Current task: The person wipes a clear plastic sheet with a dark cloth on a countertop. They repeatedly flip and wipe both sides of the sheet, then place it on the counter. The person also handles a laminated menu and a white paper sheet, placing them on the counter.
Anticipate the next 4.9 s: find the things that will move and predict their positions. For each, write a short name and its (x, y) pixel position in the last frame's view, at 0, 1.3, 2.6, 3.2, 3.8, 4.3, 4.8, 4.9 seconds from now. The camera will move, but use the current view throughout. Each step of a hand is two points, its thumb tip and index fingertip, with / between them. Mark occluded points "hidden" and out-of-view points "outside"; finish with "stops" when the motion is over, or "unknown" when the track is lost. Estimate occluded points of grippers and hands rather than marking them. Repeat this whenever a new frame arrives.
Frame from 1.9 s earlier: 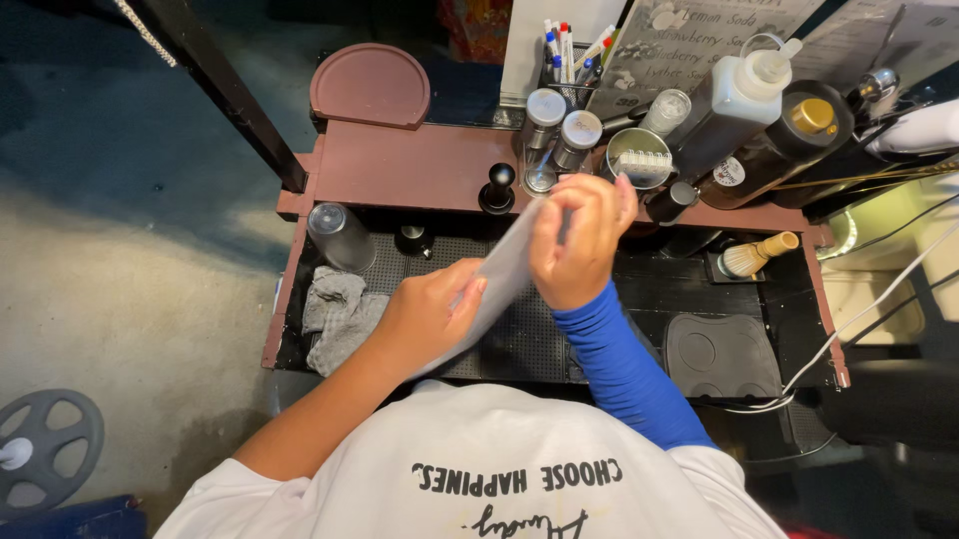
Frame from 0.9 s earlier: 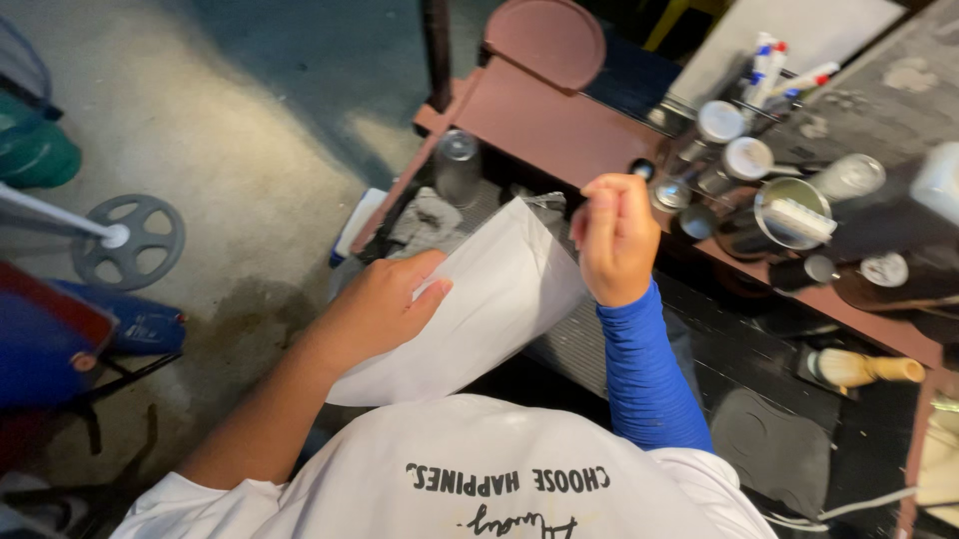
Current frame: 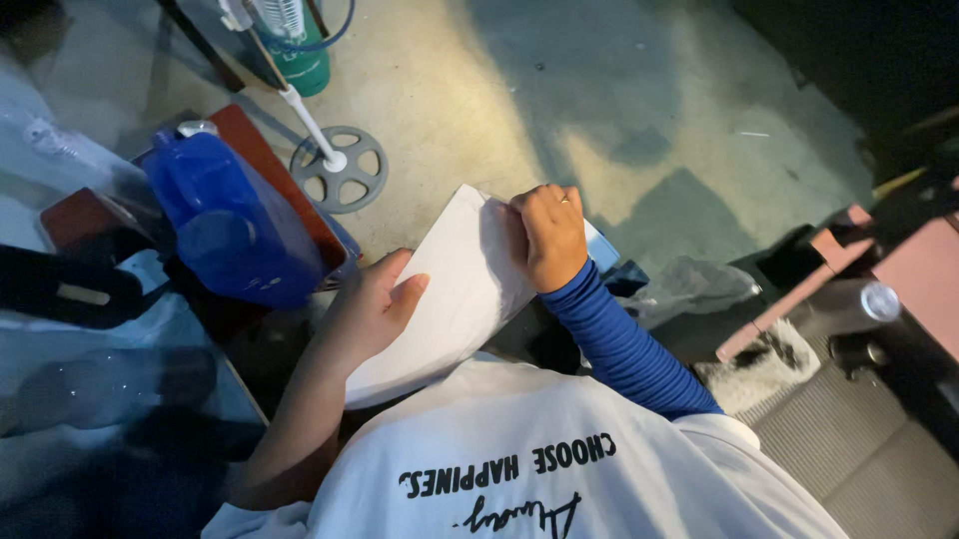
clear plastic sleeve with white paper: (447, 296) outside outside outside outside outside outside outside
left hand: (428, 277)/(414, 279) outside outside outside outside outside outside outside
right hand: (509, 212)/(515, 207) outside outside outside outside outside outside outside

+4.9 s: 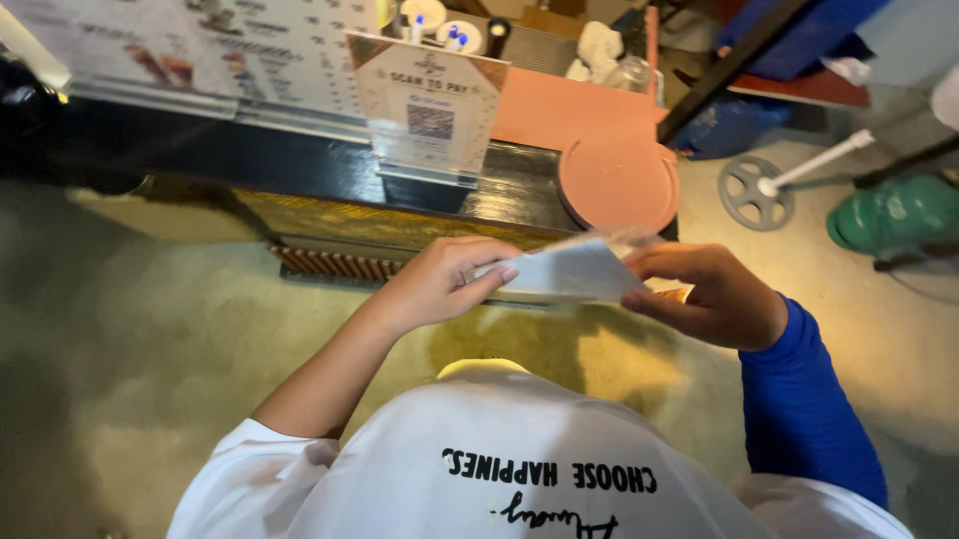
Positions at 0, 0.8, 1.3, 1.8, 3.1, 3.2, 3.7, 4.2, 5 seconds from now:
clear plastic sleeve with white paper: (566, 269) (557, 262) (540, 259) (570, 231) (597, 247) stops
add-ons menu card: hidden hidden hidden (933, 217) (612, 144) (610, 146) (608, 134) (599, 128) (627, 137)
left hand: (510, 274)/(519, 262) (495, 255)/(504, 249) (478, 243)/(491, 235) (526, 206)/(538, 194) (598, 166)/(591, 155) (593, 170)/(584, 160) (589, 151)/(539, 86) (579, 144)/(531, 74) (603, 147)/(571, 75)
right hand: (630, 304)/(622, 290) (653, 250)/(659, 235) (732, 240)/(732, 220) outside (678, 149)/(672, 130) (656, 158)/(652, 145) (631, 170)/(682, 95) (636, 160)/(666, 103) (676, 163)/(689, 124)

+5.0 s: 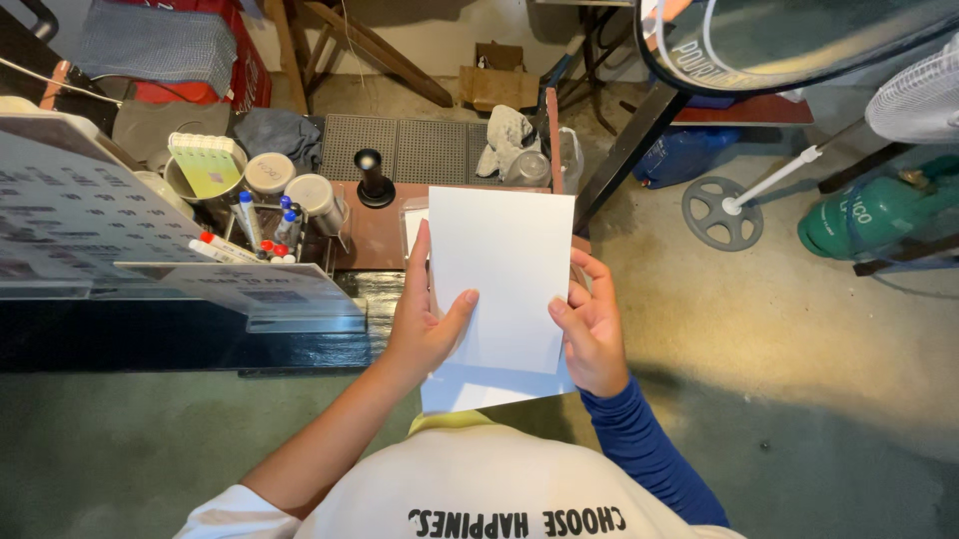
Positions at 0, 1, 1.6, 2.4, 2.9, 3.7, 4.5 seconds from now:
add-ons menu card: (499, 280) (465, 311) (500, 300) (483, 305) (443, 300) (574, 323) (553, 276)
small white paper sheet: hidden hidden hidden hidden (527, 300) (472, 338) (124, 349)
left hand: (473, 295)/(427, 224) (465, 313)/(421, 250) (519, 316)/(492, 270) (482, 326)/(472, 265) (401, 275)/(467, 251) (446, 320)/(444, 289) (127, 385)/(58, 388)
right hand: (554, 304)/(568, 252) (504, 290)/(477, 273) (521, 328)/(529, 270) (501, 346)/(498, 283) (578, 301)/(574, 292) (613, 350)/(611, 340) (619, 278)/(609, 258)

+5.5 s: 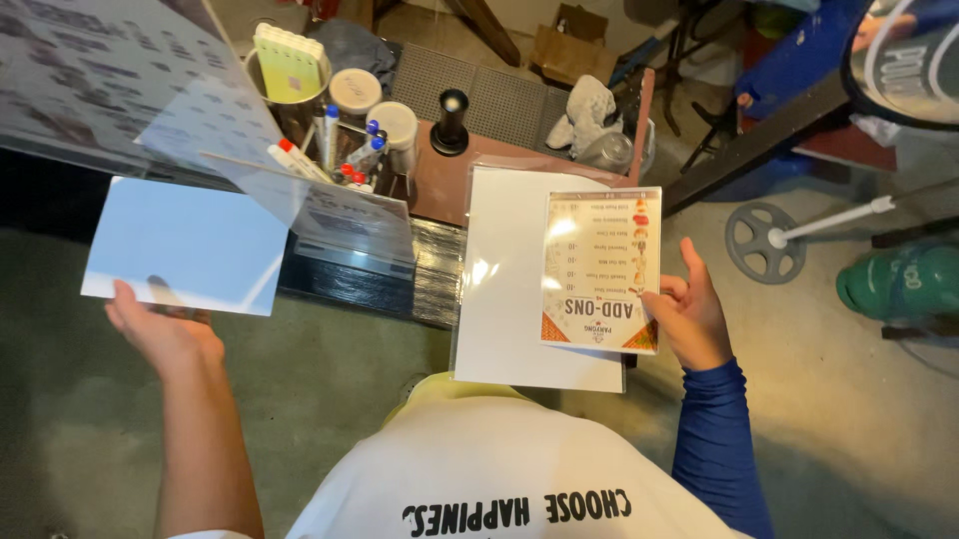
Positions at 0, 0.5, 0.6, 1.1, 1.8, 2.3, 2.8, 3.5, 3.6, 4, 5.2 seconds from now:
add-ons menu card: (601, 269) (648, 241) (657, 251) (719, 239) (591, 105) (608, 85) (603, 86) (612, 120) (608, 126) (580, 147) (538, 278)
right hand: (649, 297)/(685, 244) (690, 277)/(707, 238) (707, 277)/(714, 250) (760, 272)/(767, 259) (613, 147)/(608, 142) (616, 140)/(614, 132) (610, 142)/(608, 132) (624, 160)/(623, 137) (622, 159)/(619, 138) (609, 152)/(601, 142) (588, 196)/(580, 195)

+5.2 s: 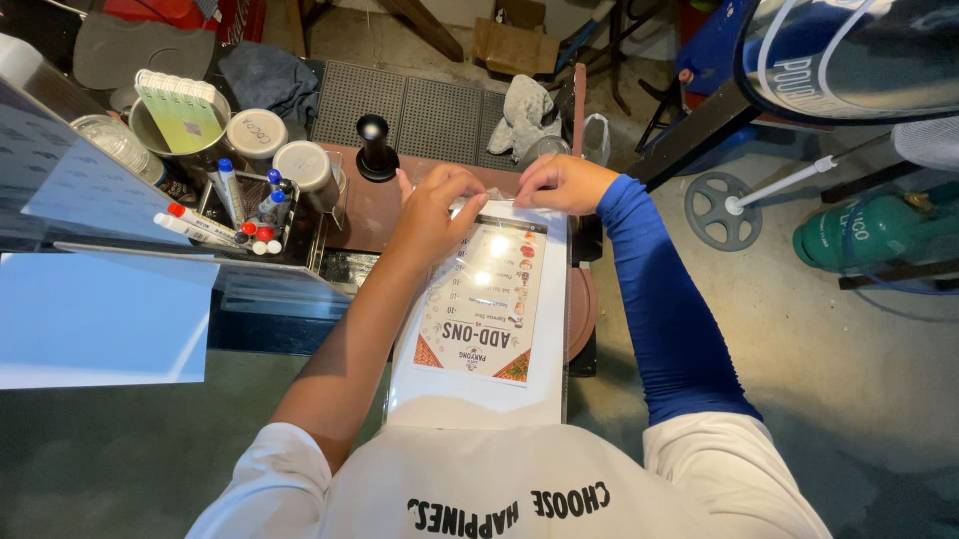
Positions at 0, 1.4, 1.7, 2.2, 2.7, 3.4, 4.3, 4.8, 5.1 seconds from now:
clear plastic sleeve with white paper: (482, 310) (484, 314) (490, 310) (467, 323) (467, 323) (494, 308) (493, 208) (484, 223) (484, 223)
add-ons menu card: (484, 299) (480, 298) (488, 289) (469, 299) (469, 299) (499, 285) (490, 184) (494, 200) (494, 200)
scan-to-pay acrylic sign: (240, 277) (240, 277) (240, 277) (240, 277) (321, 257) (308, 264) (291, 260) (297, 262) (313, 265)
left hand: (482, 202)/(479, 201) (414, 372)/(385, 325) (413, 377)/(403, 346) (142, 306)/(127, 279) (218, 305)/(232, 292) (246, 319)/(242, 290) (264, 323)/(241, 285) (258, 318)/(246, 286) (263, 317)/(262, 291)
right hand: (527, 206)/(518, 206) (566, 320)/(598, 331) (554, 341)/(595, 348) (409, 351)/(425, 333) (374, 300)/(377, 281) (535, 377)/(595, 372) (573, 236)/(591, 225) (584, 243)/(608, 229) (382, 311)/(385, 283)

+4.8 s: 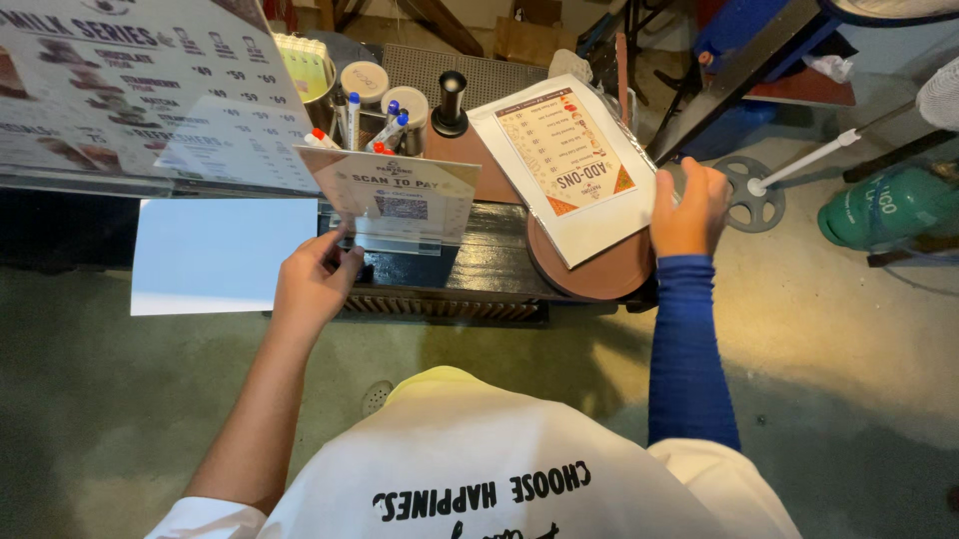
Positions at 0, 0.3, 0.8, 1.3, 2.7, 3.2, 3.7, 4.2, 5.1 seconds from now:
small white paper sheet: (222, 256) (222, 256) (222, 256) (218, 262) (235, 220) (73, 325) (432, 286) (567, 282) (567, 282)
scan-to-pay acrylic sign: (394, 199) (411, 200) (406, 199) (379, 193) (322, 179) (136, 280) (622, 234) (660, 247) (584, 217)
left hand: (360, 252)/(346, 226) (361, 255)/(356, 234) (284, 245)/(262, 225) (187, 296)/(201, 291) (204, 238)/(224, 202) (42, 302)/(75, 260) (410, 255)/(422, 232) (567, 276)/(565, 195) (517, 206)/(592, 189)
right hand: (648, 179)/(670, 164) (469, 243)/(470, 218) (453, 239)/(451, 229) (432, 240)/(429, 229) (364, 238)/(366, 226) (278, 286)/(259, 265) (656, 317)/(664, 308) (696, 297)/(687, 269) (621, 296)/(633, 292)

